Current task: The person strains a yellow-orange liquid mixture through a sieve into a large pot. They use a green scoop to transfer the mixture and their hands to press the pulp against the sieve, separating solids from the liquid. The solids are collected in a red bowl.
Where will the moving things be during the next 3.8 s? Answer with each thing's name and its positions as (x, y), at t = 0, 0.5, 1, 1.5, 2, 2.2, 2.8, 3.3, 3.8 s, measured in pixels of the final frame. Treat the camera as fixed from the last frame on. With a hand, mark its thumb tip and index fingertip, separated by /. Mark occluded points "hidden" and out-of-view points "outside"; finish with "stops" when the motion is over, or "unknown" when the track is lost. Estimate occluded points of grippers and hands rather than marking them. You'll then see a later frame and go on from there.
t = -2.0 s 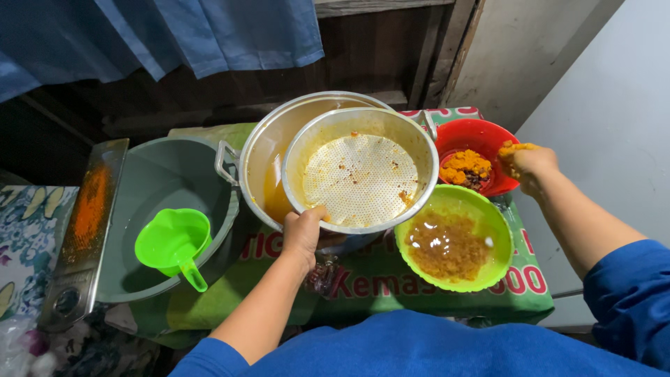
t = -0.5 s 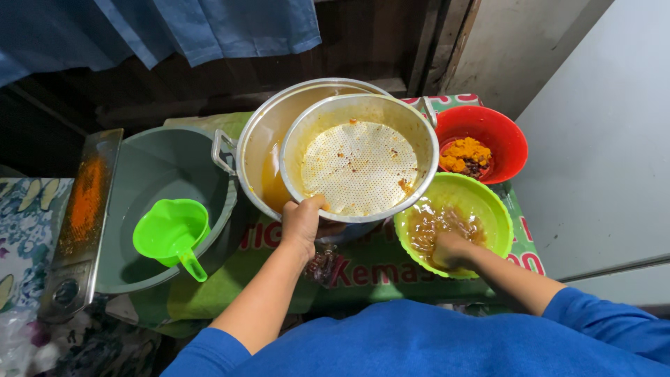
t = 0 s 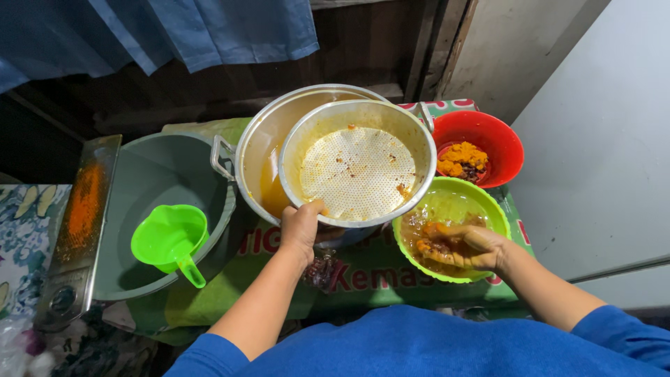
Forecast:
right hand: (438, 229)/(427, 230) (445, 238)/(434, 223) (436, 247)/(426, 236) (441, 243)/(427, 227) (453, 228)/(444, 211) (450, 237)/(440, 218) (447, 227)/(436, 218) (488, 157)/(482, 140) (423, 230)/(435, 204)

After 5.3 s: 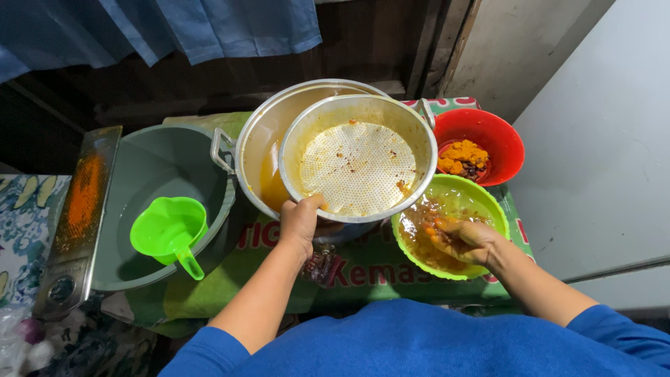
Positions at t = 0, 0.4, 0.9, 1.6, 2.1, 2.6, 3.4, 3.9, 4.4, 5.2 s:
right hand: (441, 224)/(433, 221) (440, 222)/(439, 226) (443, 220)/(442, 212) (447, 233)/(442, 224) (454, 236)/(450, 230) (455, 237)/(449, 225) (457, 206)/(457, 201) (490, 147)/(489, 138) (497, 145)/(492, 136) (422, 248)/(422, 215)

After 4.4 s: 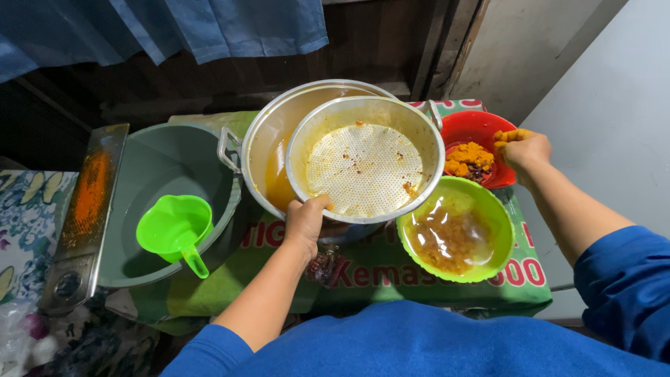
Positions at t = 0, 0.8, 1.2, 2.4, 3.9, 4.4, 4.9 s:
right hand: (502, 148)/(498, 139) (426, 250)/(426, 217) (437, 265)/(431, 258) (450, 225)/(444, 220) (445, 219)/(444, 221) (450, 241)/(446, 235) (436, 223)/(445, 222)

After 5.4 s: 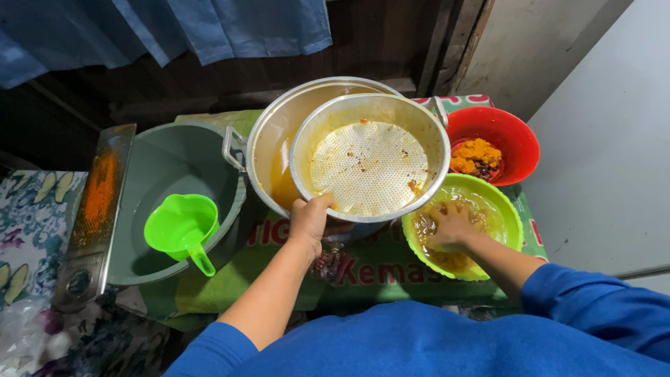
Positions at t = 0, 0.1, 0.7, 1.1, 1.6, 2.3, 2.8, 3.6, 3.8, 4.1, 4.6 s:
right hand: (420, 242)/(428, 209) (421, 247)/(428, 217) (447, 257)/(439, 255) (442, 226)/(442, 227) (426, 244)/(422, 216) (450, 256)/(454, 254) (436, 233)/(437, 236) (452, 222)/(462, 226) (445, 229)/(436, 211) (424, 234)/(427, 196) (440, 252)/(436, 238)

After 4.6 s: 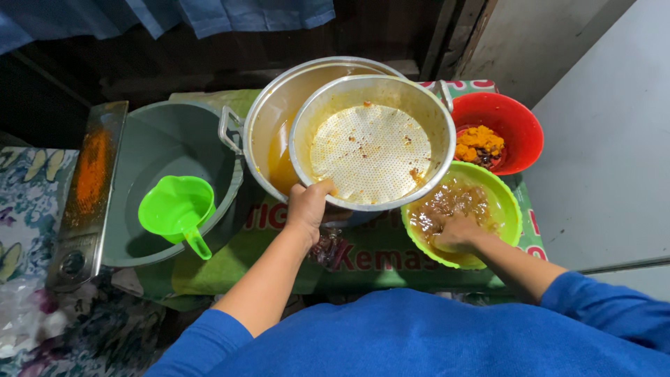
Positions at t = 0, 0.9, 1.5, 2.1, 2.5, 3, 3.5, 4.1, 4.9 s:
round metal sieve: (373, 142) (370, 144) (370, 143) (371, 145) (369, 143) (366, 142) (341, 128) (332, 136) (337, 138)
left hand: (334, 186)/(339, 181) (332, 186)/(336, 182) (332, 186)/(338, 183) (332, 186)/(337, 181) (332, 184)/(336, 181) (329, 187)/(334, 183) (321, 178)/(322, 174) (323, 172)/(326, 170) (324, 173)/(329, 172)
right hand: (438, 240)/(433, 225) (443, 210)/(451, 214) (430, 234)/(426, 202) (449, 250)/(447, 248) (431, 221)/(427, 216) (440, 238)/(441, 205) (439, 246)/(439, 245) (422, 219)/(419, 196) (441, 243)/(435, 241)

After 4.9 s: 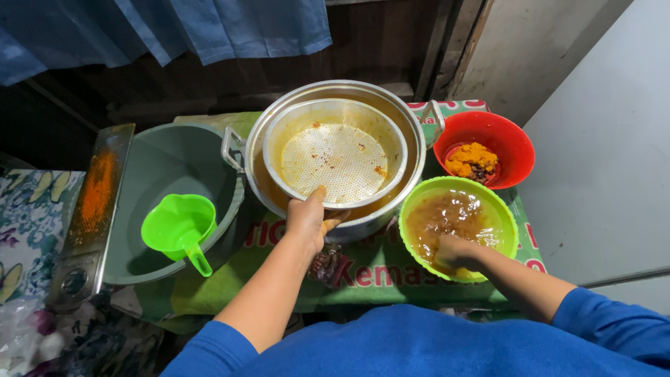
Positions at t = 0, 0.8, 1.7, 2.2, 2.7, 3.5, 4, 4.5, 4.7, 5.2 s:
round metal sieve: (335, 154) (337, 154) (339, 151) (343, 150) (346, 150) (348, 150) (348, 150) (349, 157) stops
small clump of brown pulp: hidden hidden hidden (432, 152) (404, 148) (357, 199) (353, 195) (355, 190) (354, 190) (310, 148)
left hand: (323, 187)/(327, 187) (323, 186)/(328, 186) (323, 186)/(326, 182) (324, 189)/(325, 182) (324, 190)/(326, 183) (320, 186)/(301, 178) (346, 203)/(345, 196) (347, 190)/(347, 193) (349, 190)/(348, 193) (308, 150)/(308, 149)
right hand: (440, 256)/(434, 254) (443, 255)/(440, 226) (452, 222)/(462, 224) (428, 154)/(425, 155) (410, 160)/(402, 149) (382, 218)/(355, 189) (381, 217)/(352, 193) (379, 212)/(355, 189) (381, 216)/(356, 193) (391, 225)/(366, 213)

